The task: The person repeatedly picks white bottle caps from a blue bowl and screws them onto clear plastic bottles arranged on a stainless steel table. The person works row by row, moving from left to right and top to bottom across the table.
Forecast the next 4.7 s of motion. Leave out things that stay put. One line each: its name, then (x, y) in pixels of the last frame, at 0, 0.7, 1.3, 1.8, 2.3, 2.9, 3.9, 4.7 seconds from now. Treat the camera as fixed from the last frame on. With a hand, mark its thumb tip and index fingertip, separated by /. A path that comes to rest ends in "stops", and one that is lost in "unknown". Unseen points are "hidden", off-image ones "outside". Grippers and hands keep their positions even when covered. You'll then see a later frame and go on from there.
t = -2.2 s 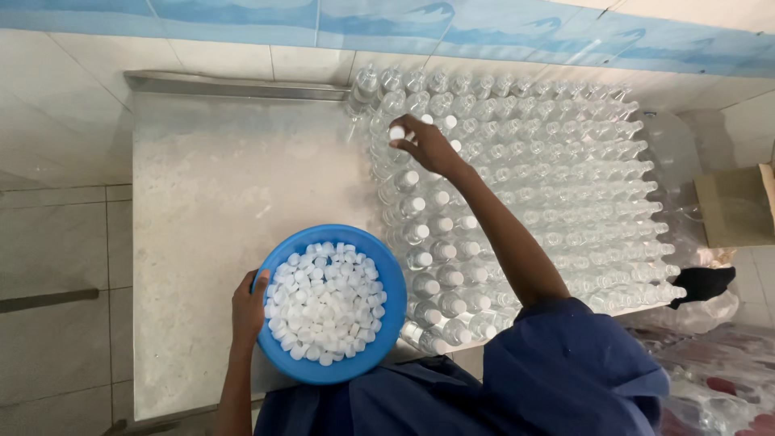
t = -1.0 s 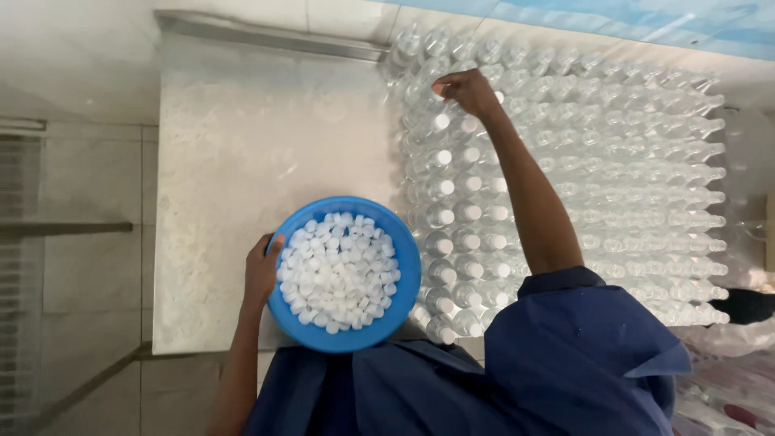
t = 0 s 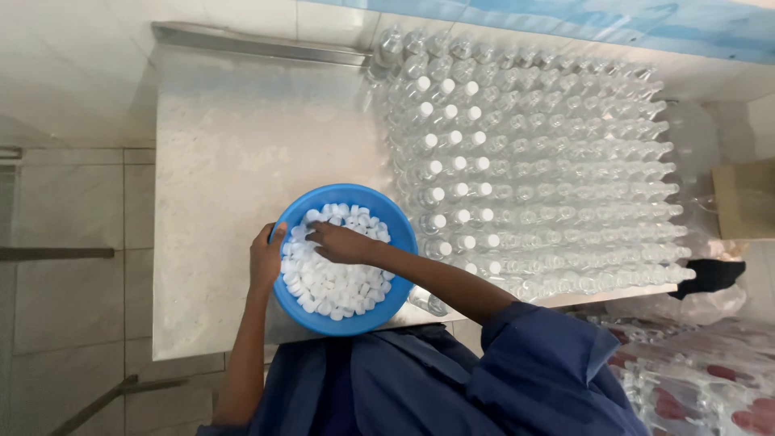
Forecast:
right hand: (314, 249)/(307, 241) (473, 72)/(474, 60) (464, 66)/(462, 64) (464, 69)/(462, 68) (348, 193)/(343, 188) (340, 229)/(326, 214) (439, 56)/(441, 59) (447, 60)/(439, 62)

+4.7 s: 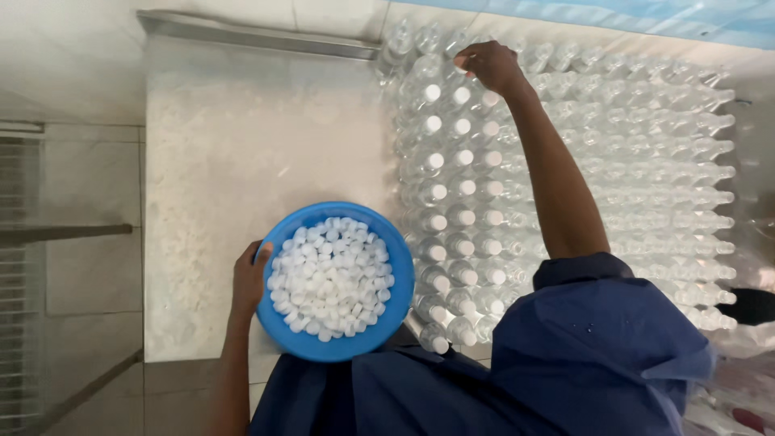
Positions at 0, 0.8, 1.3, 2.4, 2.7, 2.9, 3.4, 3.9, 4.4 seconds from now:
white bottle cap: hidden hidden hidden hidden hidden hidden hidden (500, 45) (495, 26)
right hand: (465, 58)/(457, 59) (327, 248)/(303, 240) (434, 71)/(438, 52) (422, 57)/(420, 56) (408, 74)/(410, 70) (341, 230)/(335, 224) (341, 256)/(332, 246) (487, 50)/(492, 38) (489, 22)/(489, 29)

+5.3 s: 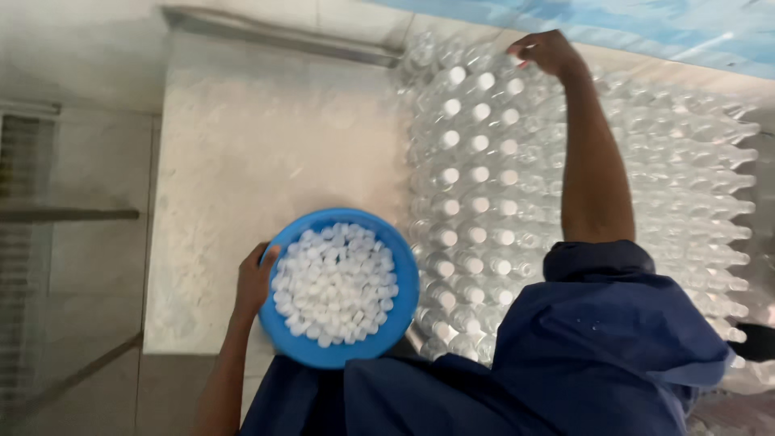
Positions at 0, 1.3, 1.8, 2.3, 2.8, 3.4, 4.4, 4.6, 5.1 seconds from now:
white bottle cap: hidden (417, 159) (494, 56) (489, 56) (487, 55) (490, 50) stops
white bottle cap: hidden hidden hidden hidden hidden hidden (397, 189) (465, 53) (461, 47)
right hand: (519, 54)/(510, 53) (414, 173)/(410, 151) (479, 66)/(487, 50) (487, 57)/(480, 54) (488, 53)/(479, 49) (356, 251)/(341, 248) (392, 200)/(376, 176) (456, 66)/(456, 44) (453, 47)/(455, 39)

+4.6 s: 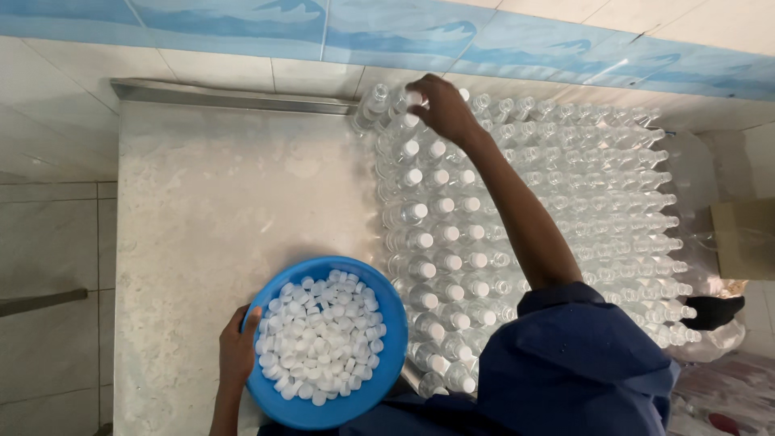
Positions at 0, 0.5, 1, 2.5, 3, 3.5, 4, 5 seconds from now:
white bottle cap: hidden hidden hidden (342, 277) (380, 96) (384, 87) (382, 89) (385, 83)
left hand: (258, 310)/(261, 305) (256, 312)/(258, 307) (255, 312)/(258, 309) (261, 302)/(264, 296) (259, 308)/(265, 302) (259, 310)/(264, 305) (258, 311)/(261, 304) (269, 338)/(262, 320)
right hand: (408, 108)/(405, 89) (402, 91)/(402, 84) (409, 91)/(399, 91) (338, 286)/(330, 276) (378, 108)/(374, 88) (378, 84)/(382, 83) (393, 86)/(374, 88) (528, 388)/(519, 352)

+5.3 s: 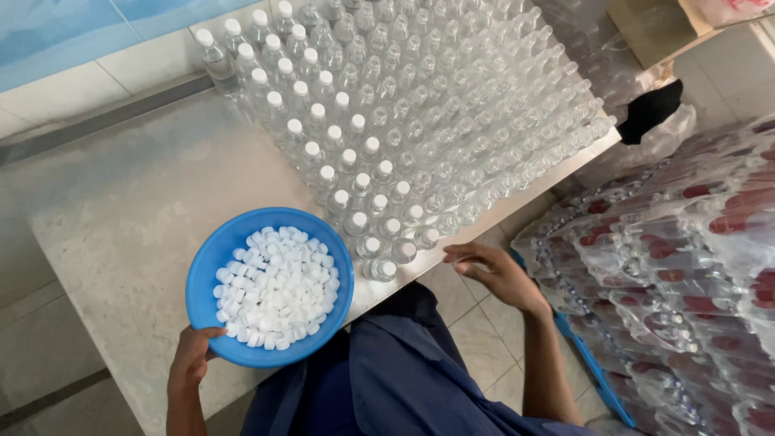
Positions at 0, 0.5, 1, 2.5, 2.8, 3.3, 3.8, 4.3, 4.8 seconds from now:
blue bowl of caps: (270, 287) (270, 305) (270, 303) (273, 308) (271, 309) (278, 304) (287, 296) (281, 298) (278, 301)
left hand: (230, 327)/(214, 318) (257, 360)/(239, 360) (226, 351)/(212, 361) (215, 316)/(210, 325) (214, 316)/(214, 327) (216, 317)/(216, 325) stops
right hand: (452, 269)/(443, 252) (305, 326)/(295, 316) (308, 329)/(304, 325) (483, 198)/(472, 202) (480, 200)/(468, 201) (477, 201)/(466, 201) (332, 304)/(334, 307) (341, 312)/(318, 314) (360, 318)/(345, 302)

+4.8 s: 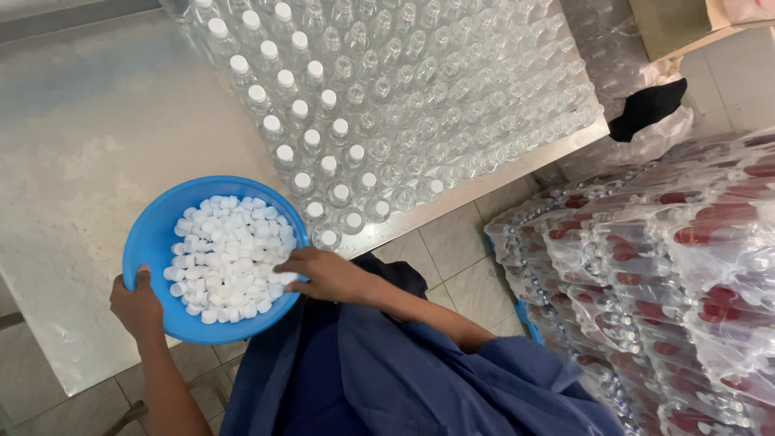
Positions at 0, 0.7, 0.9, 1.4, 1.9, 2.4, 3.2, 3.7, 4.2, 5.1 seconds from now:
white bottle cap: (287, 276) (414, 198) stops
right hand: (287, 290)/(275, 271) (405, 194)/(406, 191) (409, 188)/(403, 190) (409, 188)/(402, 189) (336, 240)/(331, 235) (277, 282)/(262, 274) (420, 171)/(421, 157) (421, 166)/(414, 159) (419, 163)/(414, 160) (275, 253)/(270, 255)

